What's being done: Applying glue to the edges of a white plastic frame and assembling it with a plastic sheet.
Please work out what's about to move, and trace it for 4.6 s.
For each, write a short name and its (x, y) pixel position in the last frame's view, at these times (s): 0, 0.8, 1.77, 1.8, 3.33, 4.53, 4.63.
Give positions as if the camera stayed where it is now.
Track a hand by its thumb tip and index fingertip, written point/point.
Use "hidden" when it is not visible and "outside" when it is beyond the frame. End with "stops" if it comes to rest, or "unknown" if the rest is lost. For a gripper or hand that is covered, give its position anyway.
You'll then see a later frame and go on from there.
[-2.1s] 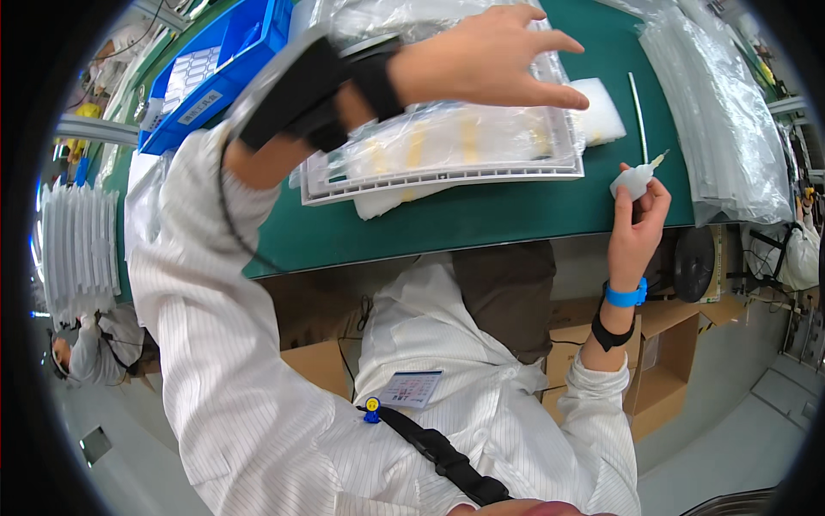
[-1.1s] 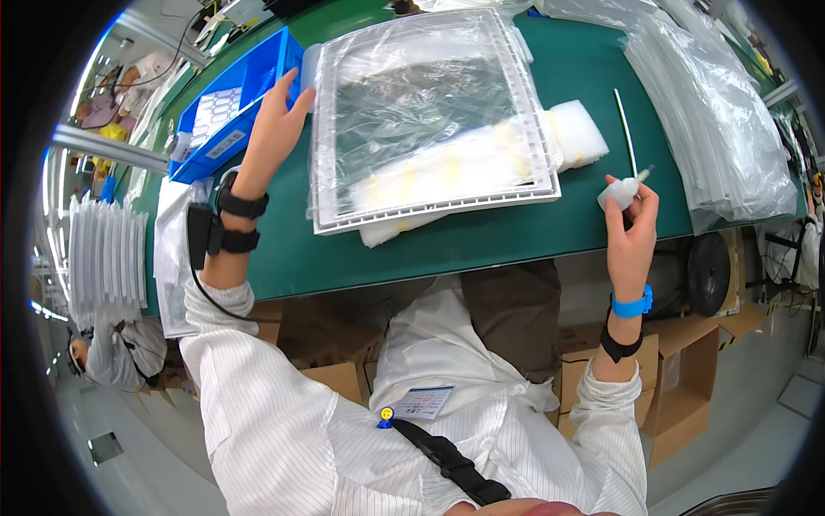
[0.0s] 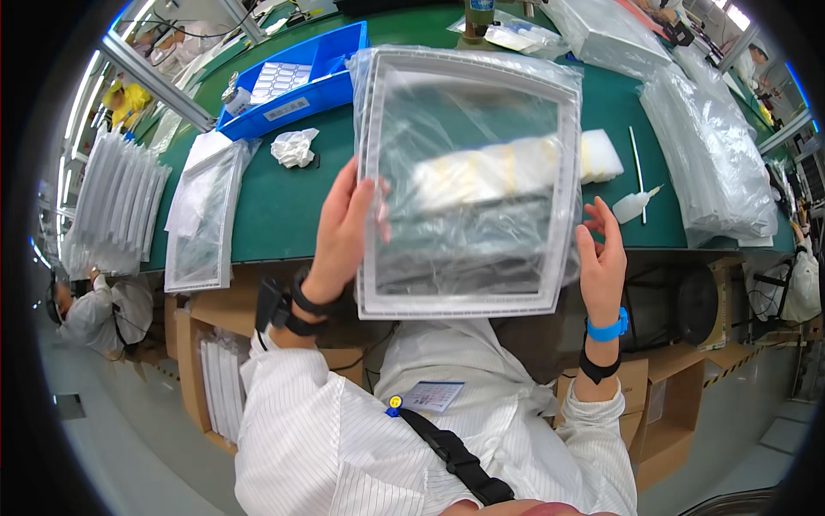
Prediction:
white plastic frame: (467, 181) (489, 283) (456, 213) (457, 211) (450, 217) stops
clear plastic bag: (467, 168) (481, 191) (476, 138) (480, 135) (464, 159) stops
translucent glue bottle: (630, 206) (630, 206) (630, 206) (630, 206) (614, 251) (615, 245) (612, 253)
left hand: (369, 182)/(375, 158) (348, 186)/(364, 164) (375, 100)/(382, 112) (380, 98)/(387, 111) (383, 108)/(387, 123) stops
right hand: (582, 230)/(593, 202) (611, 194)/(597, 166) (673, 221)/(693, 209) (660, 222)/(682, 210) (623, 274)/(620, 232) (628, 270)/(621, 233) (627, 274)/(617, 239)

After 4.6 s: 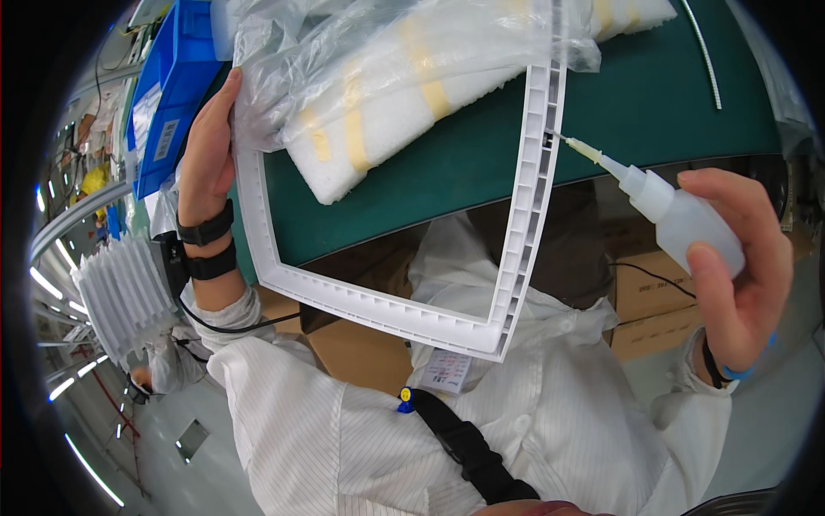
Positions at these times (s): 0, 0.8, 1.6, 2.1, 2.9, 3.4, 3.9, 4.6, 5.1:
white plastic frame: (393, 148) (411, 123) (432, 148) (335, 213) (428, 137) (434, 137) (402, 170) (416, 184) (417, 186)
clear plastic bag: (374, 54) (361, 25) (354, 76) (230, 186) (277, 220) (280, 218) (279, 247) (300, 256) (298, 257)
translucent glue bottle: (687, 226) (691, 52) (699, 58) (699, 58) (699, 58) (692, 53) (585, 356) (528, 388) (498, 404)
left hand: (236, 73)/(266, 71) (224, 112)/(259, 109) (266, 195)/(301, 175) (224, 302)/(235, 275) (323, 294)/(332, 258) (323, 301)/(341, 264) (311, 291)/(365, 291) (324, 287)/(346, 253) (324, 289)/(346, 255)
right hand: (709, 269)/(697, 182) (682, 64)/(695, 41) (644, 274)/(619, 238) (575, 232)/(544, 169) (736, 115)/(760, 105) (677, 59)/(692, 57) (610, 367)/(652, 279) (598, 378)/(595, 314) (594, 386)/(577, 320)

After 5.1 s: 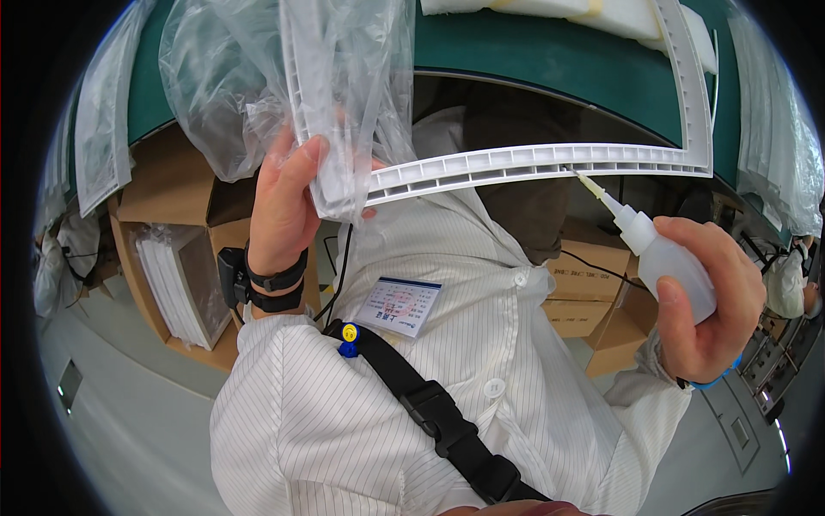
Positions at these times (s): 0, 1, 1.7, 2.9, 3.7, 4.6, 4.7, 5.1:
white plastic frame: (500, 71) (498, 69) (513, 23) (556, 16) (541, 48) (564, 55) (574, 63) (553, 79)
clear plastic bag: (290, 90) (288, 85) (290, 47) (371, 47) (271, 26) (305, 37) (322, 33) (329, 74)
translucent glue bottle: (668, 267) (671, 257) (761, 176) (760, 135) (760, 135) (740, 123) (745, 131) (757, 208)
left hand: (311, 141)/(345, 116) (308, 141)/(340, 113) (311, 142)/(340, 117) (473, 155)/(472, 132) (290, 96)/(302, 49) (334, 110)/(358, 76) (339, 106)/(364, 74) (340, 110)/(369, 82)
right hand: (669, 286)/(677, 221) (669, 279)/(676, 219) (753, 185)/(754, 152) (642, 165)/(623, 153) (702, 143)/(674, 125) (727, 123)/(744, 137) (733, 118)/(744, 129) (752, 206)/(768, 208)

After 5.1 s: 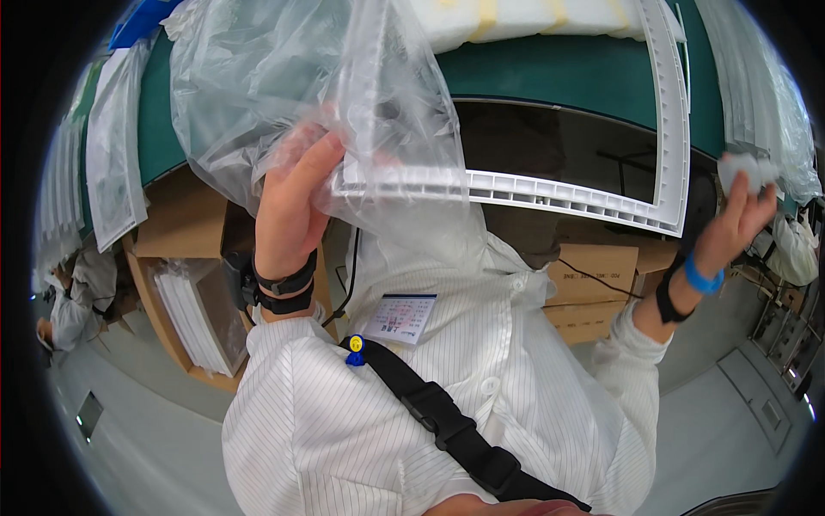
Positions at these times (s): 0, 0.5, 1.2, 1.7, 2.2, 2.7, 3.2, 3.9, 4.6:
white plastic frame: (513, 84) (514, 92) (509, 98) (507, 99) (508, 99) (516, 91) (535, 49) (498, 17) (492, 219)
clear plastic bag: (316, 110) (333, 121) (337, 128) (337, 129) (339, 127) (324, 110) (301, 67) (267, 70) (369, 19)
translucent glue bottle: (745, 172) (622, 272) (637, 282) (638, 277) (641, 275) (669, 265) (739, 108) (729, 89) (729, 89)
left hand: (327, 140)/(352, 112) (334, 130)/(363, 110) (335, 131)/(364, 112) (338, 136)/(366, 114) (337, 137)/(363, 111) (337, 132)/(365, 106) (339, 137)/(357, 100) (318, 163)/(313, 91) (328, 139)/(404, 69)
right hand: (740, 171)/(758, 171) (616, 296)/(644, 245) (643, 303)/(653, 240) (649, 304)/(658, 239) (651, 305)/(659, 238) (679, 290)/(677, 236) (732, 110)/(731, 94) (743, 137)/(759, 129) (638, 164)/(632, 126)

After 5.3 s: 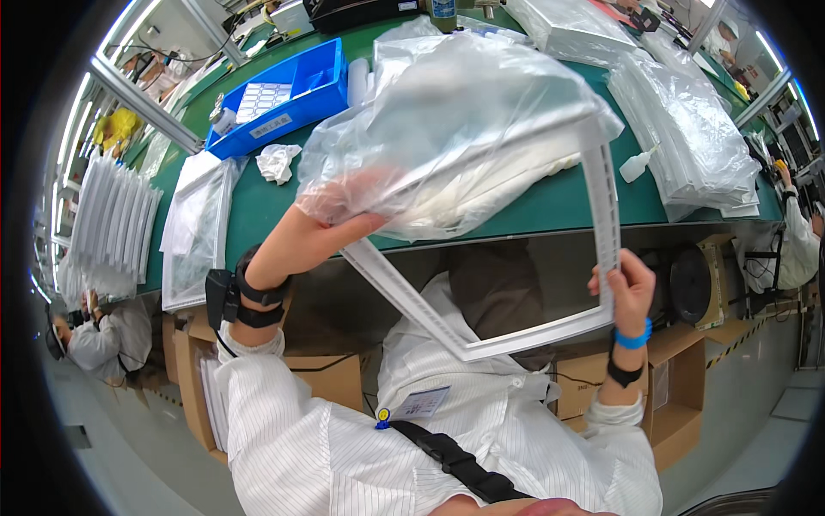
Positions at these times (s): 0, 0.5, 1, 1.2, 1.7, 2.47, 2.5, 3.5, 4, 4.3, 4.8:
white plastic frame: (496, 239) (492, 272) (486, 275) (490, 276) (486, 274) (500, 267) (502, 267) (464, 271) (477, 279) (481, 279) (527, 191)
clear plastic bag: (451, 135) (417, 172) (417, 179) (430, 178) (478, 170) (471, 220) (474, 220) (459, 250) (475, 275) (479, 276) (514, 187)
left hand: (380, 224)/(395, 179) (399, 243)/(423, 209) (394, 253)/(413, 204) (396, 243)/(411, 194) (376, 227)/(360, 192) (386, 322)/(389, 306) (378, 317)/(378, 294) (381, 271)/(378, 254) (398, 331)/(403, 314) (411, 363)/(402, 328) (366, 273)/(351, 252)
right hand: (606, 272)/(601, 258) (608, 237)/(609, 184) (575, 191)/(555, 145) (561, 168)/(542, 145) (628, 202)/(607, 180) (624, 261)/(612, 236) (623, 264)/(610, 239) (587, 273)/(579, 252) (542, 344)/(541, 329) (546, 342)/(541, 340) (624, 300)/(608, 293)

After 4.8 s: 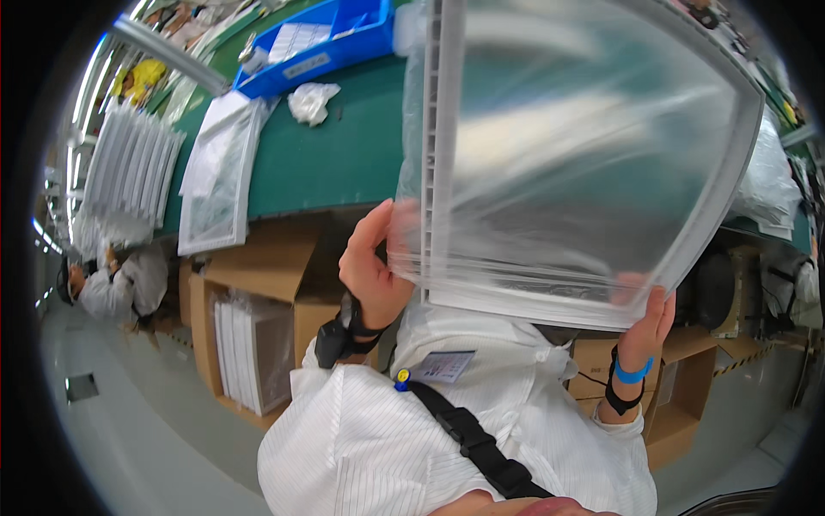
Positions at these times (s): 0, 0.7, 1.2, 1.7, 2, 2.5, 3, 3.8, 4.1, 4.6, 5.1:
white plastic frame: (574, 161) (786, 137) (753, 134) (744, 121) (744, 121) (744, 121) hidden hidden hidden hidden hidden
clear plastic bag: (561, 155) (784, 142) (752, 138) (744, 126) (744, 126) (744, 126) hidden hidden hidden hidden hidden
white frame in clear bag: (219, 178) (219, 178) (219, 178) (219, 178) (219, 178) (219, 178) (219, 178) (203, 203) (173, 214) (374, 114) (447, 225)
left hand: (405, 227)/(391, 203) (501, 272)/(513, 266) (421, 285)/(423, 284) (421, 289)/(424, 287) (426, 282)/(428, 278) (429, 295)/(431, 290) (298, 259)/(296, 259) (206, 256)/(214, 268) (206, 296)/(221, 306) (345, 269)/(342, 244) (316, 256)/(318, 218)

